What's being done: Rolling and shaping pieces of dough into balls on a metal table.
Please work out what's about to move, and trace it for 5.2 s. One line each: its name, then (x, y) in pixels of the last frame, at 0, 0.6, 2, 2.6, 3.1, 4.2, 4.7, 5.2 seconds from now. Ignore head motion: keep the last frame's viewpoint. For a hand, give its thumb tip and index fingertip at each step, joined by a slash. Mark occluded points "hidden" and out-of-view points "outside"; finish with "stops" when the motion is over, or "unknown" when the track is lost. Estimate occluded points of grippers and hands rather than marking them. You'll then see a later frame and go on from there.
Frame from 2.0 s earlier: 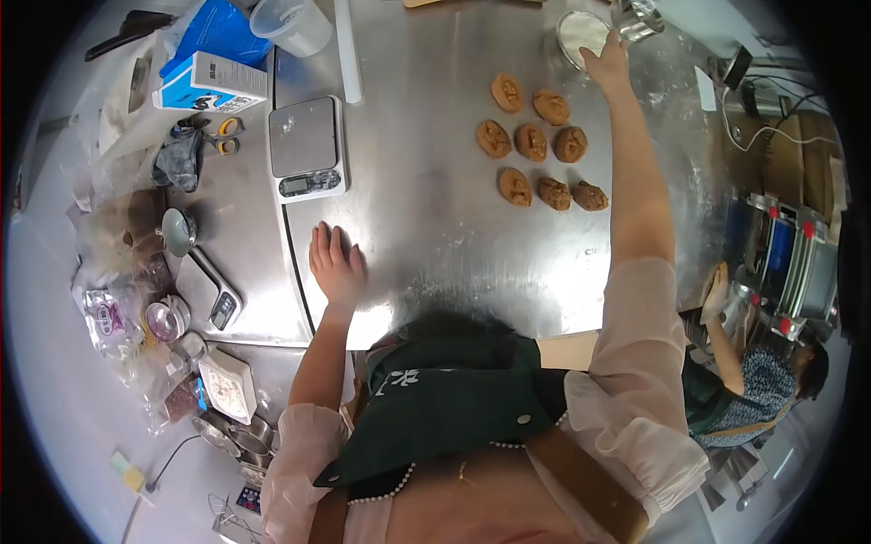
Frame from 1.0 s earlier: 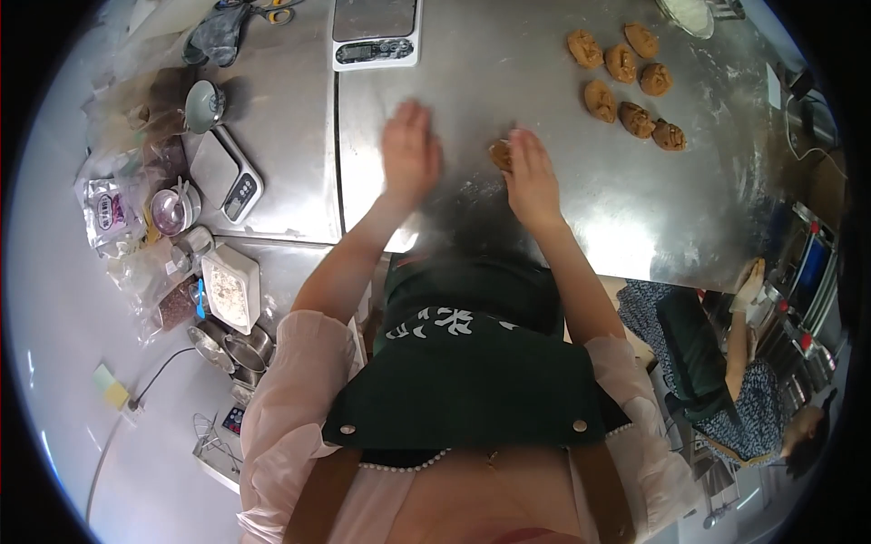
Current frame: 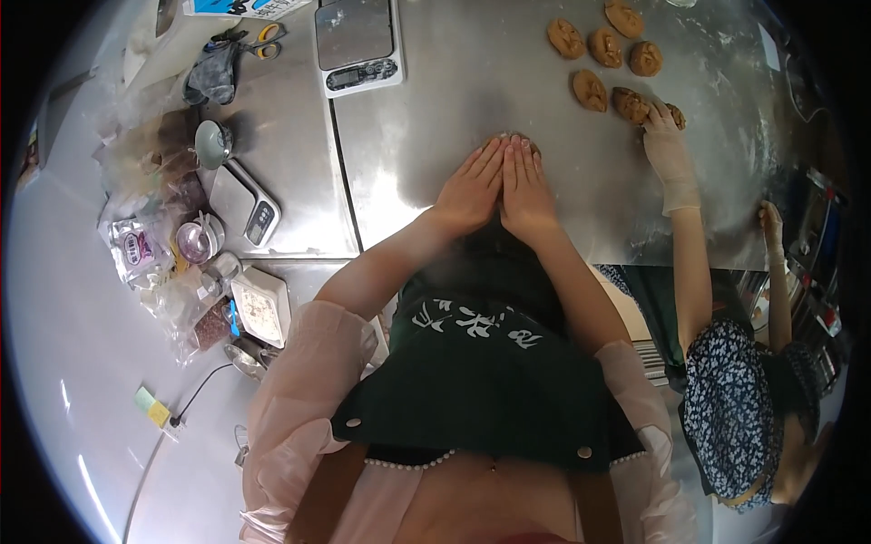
brown dough piece: (517, 154) (512, 153) (528, 172) (516, 181) (521, 171) (531, 167) (524, 161) (534, 170)
left hand: (497, 189)/(507, 154) (491, 154)/(492, 135) (513, 171)/(519, 158) (512, 196)/(511, 175) (515, 193)/(520, 183) (519, 159)/(521, 144) (521, 160)/(515, 135) (520, 167)/(524, 156)
right hand: (506, 189)/(511, 150) (522, 179)/(533, 149) (545, 123)/(552, 135) (522, 136)/(532, 145) (526, 135)/(535, 140) (537, 176)/(541, 171) (541, 170)/(548, 147) (538, 112)/(543, 110)

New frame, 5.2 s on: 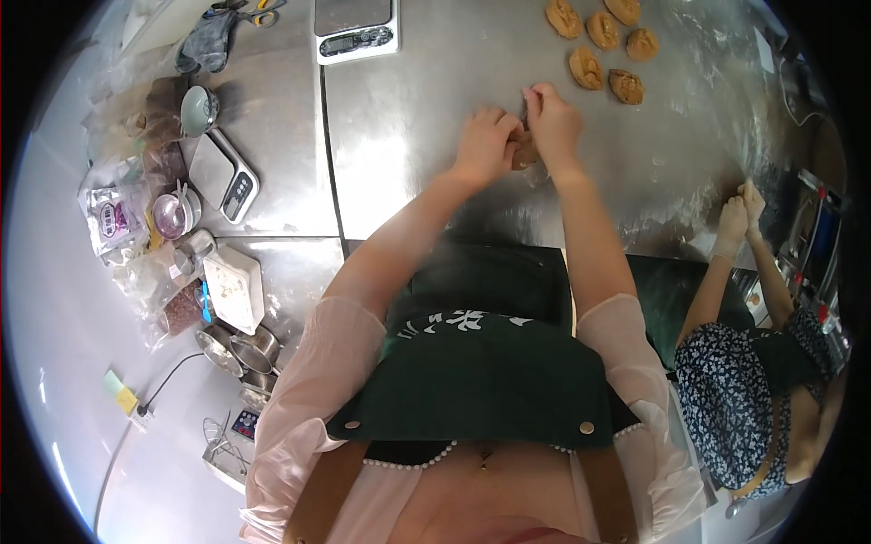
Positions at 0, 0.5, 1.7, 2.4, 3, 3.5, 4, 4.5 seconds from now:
brown dough piece: (525, 148) (514, 152) (510, 171) (527, 166) (520, 171) (530, 161) (532, 169) (526, 159)
left hand: (511, 145)/(516, 133) (507, 156)/(505, 136) (513, 176)/(511, 155) (511, 183)/(519, 161) (509, 178)/(508, 163) (507, 167)/(507, 144) (517, 193)/(522, 159) (515, 185)/(530, 152)
right hand: (532, 90)/(537, 89) (525, 111)/(529, 111) (526, 133)/(529, 133) (547, 137)/(548, 139) (530, 138)/(533, 138) (549, 134)/(552, 134) (559, 142)/(561, 145) (543, 126)/(542, 122)

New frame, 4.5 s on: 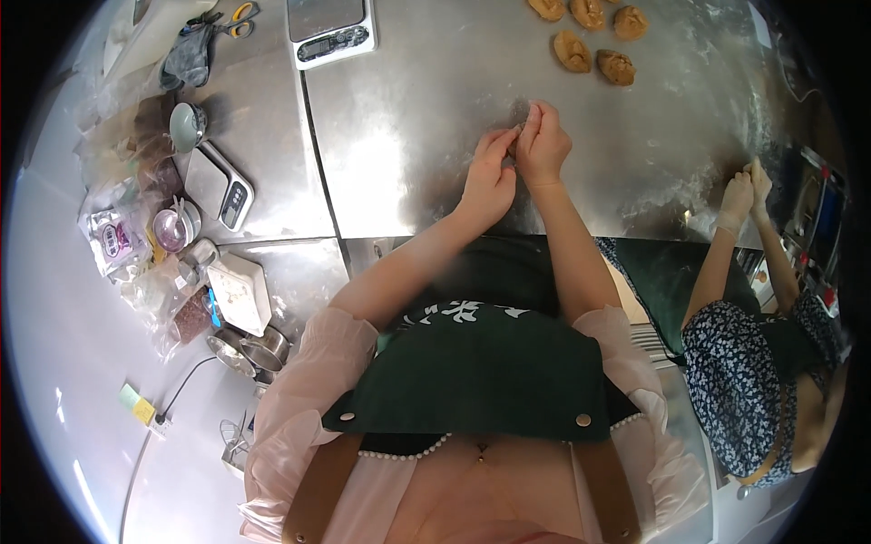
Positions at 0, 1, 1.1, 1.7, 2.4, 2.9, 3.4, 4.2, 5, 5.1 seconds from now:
brown dough piece: (514, 144) (517, 171) (515, 170) (518, 159) (513, 168) (513, 182) (514, 173) (512, 168) (505, 177) (507, 181)
left hand: (505, 171)/(518, 137) (501, 195)/(509, 153) (496, 187)/(504, 147) (491, 185)/(508, 148) (497, 205)/(504, 162) (494, 211)/(506, 169) (496, 203)/(508, 159) (495, 194)/(502, 150) (491, 196)/(496, 154) (493, 203)/(498, 160)
right hand: (529, 109)/(529, 105) (545, 138)/(547, 136) (542, 141)/(544, 140) (540, 125)/(540, 123) (538, 138)/(541, 137) (539, 151)/(540, 150) (544, 138)/(546, 135) (537, 132)/(538, 132) (531, 145)/(534, 145) (532, 149)/(534, 149)

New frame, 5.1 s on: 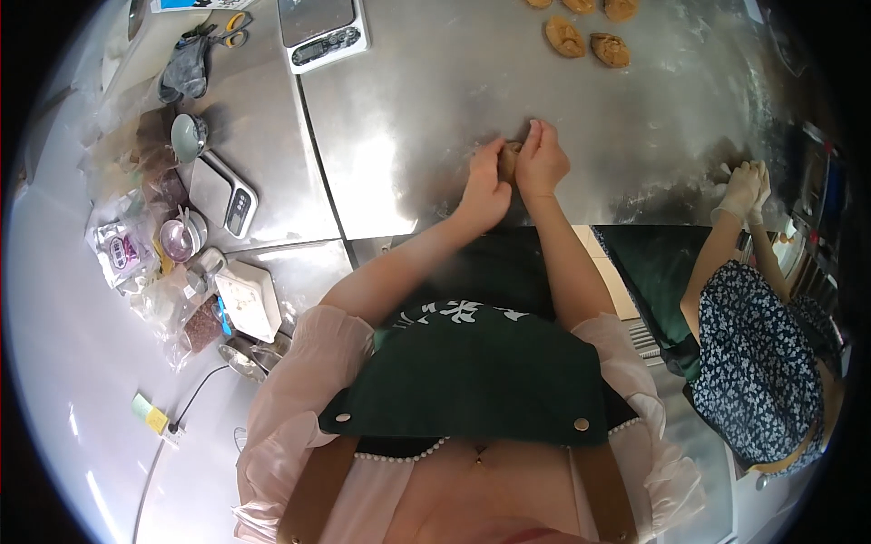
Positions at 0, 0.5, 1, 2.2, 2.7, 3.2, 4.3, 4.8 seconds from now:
brown dough piece: (509, 160) (510, 128) (517, 144) (509, 119) (511, 128) (512, 138) (519, 137) (519, 147)
left hand: (497, 184)/(497, 140) (503, 166)/(503, 113) (505, 180)/(507, 127) (504, 157)/(495, 104) (497, 163)/(496, 113) (491, 148)/(498, 114) (508, 173)/(505, 127) (509, 181)/(507, 134)
right hand: (532, 126)/(534, 126) (531, 79)/(532, 82) (540, 101)/(540, 102) (530, 82)/(531, 83) (533, 95)/(533, 95) (540, 131)/(541, 128) (545, 99)/(543, 98) (540, 110)/(539, 109)

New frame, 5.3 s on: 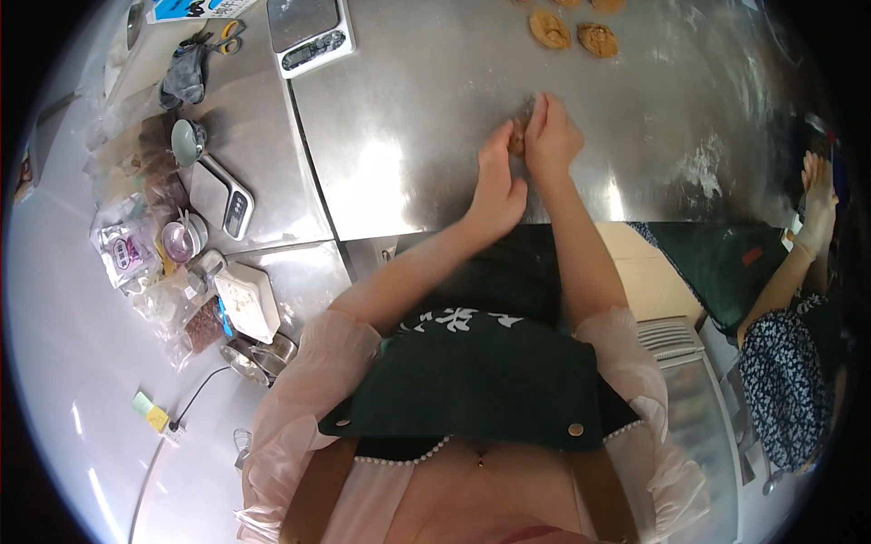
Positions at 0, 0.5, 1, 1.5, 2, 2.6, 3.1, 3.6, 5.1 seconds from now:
brown dough piece: (519, 137) (513, 130) (517, 132) (522, 147) (542, 125) (534, 141) (540, 157) (545, 140) (539, 141)
left hand: (509, 179)/(506, 127) (499, 157)/(495, 109) (504, 158)/(504, 108) (508, 178)/(512, 125) (531, 172)/(529, 109) (522, 171)/(523, 119) (520, 184)/(527, 131) (527, 177)/(531, 120) (525, 177)/(528, 123)
right hand: (538, 101)/(541, 98) (536, 94)/(539, 95) (540, 95)/(542, 97) (545, 110)/(547, 111) (569, 79)/(570, 83) (562, 97)/(563, 99) (569, 120)/(567, 119) (581, 107)/(578, 105) (568, 102)/(565, 102)

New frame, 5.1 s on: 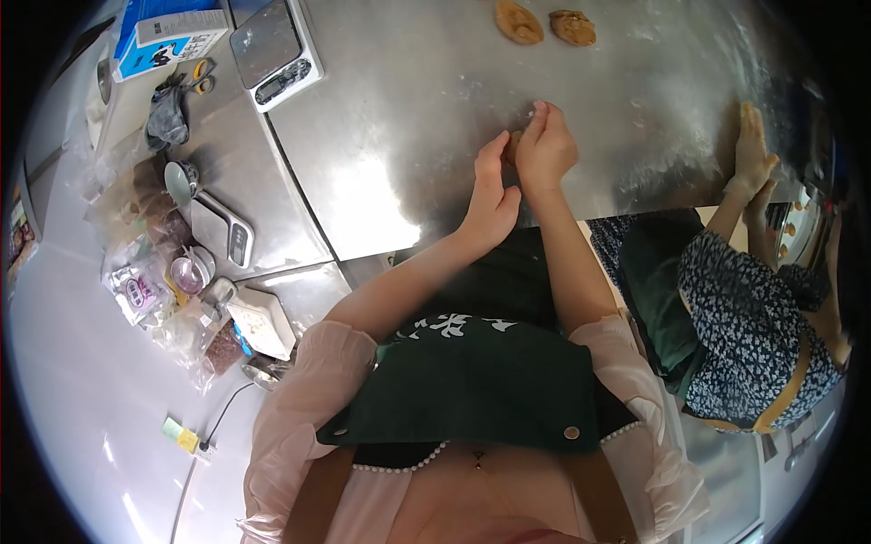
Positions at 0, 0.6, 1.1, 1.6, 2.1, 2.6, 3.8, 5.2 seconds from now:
brown dough piece: (514, 148) (515, 155) (507, 128) (503, 131) (510, 149) (516, 163) (505, 143) (506, 132)
left hand: (504, 185)/(502, 133) (500, 180)/(503, 132) (497, 167)/(493, 114) (493, 158)/(491, 110) (500, 177)/(501, 126) (505, 188)/(510, 138) (497, 171)/(489, 122) (495, 167)/(491, 116)
right hand: (540, 105)/(538, 105) (541, 114)/(543, 112) (541, 84)/(541, 84) (528, 90)/(528, 88) (540, 108)/(539, 106) (543, 121)/(542, 120) (534, 99)/(534, 97) (537, 88)/(537, 88)

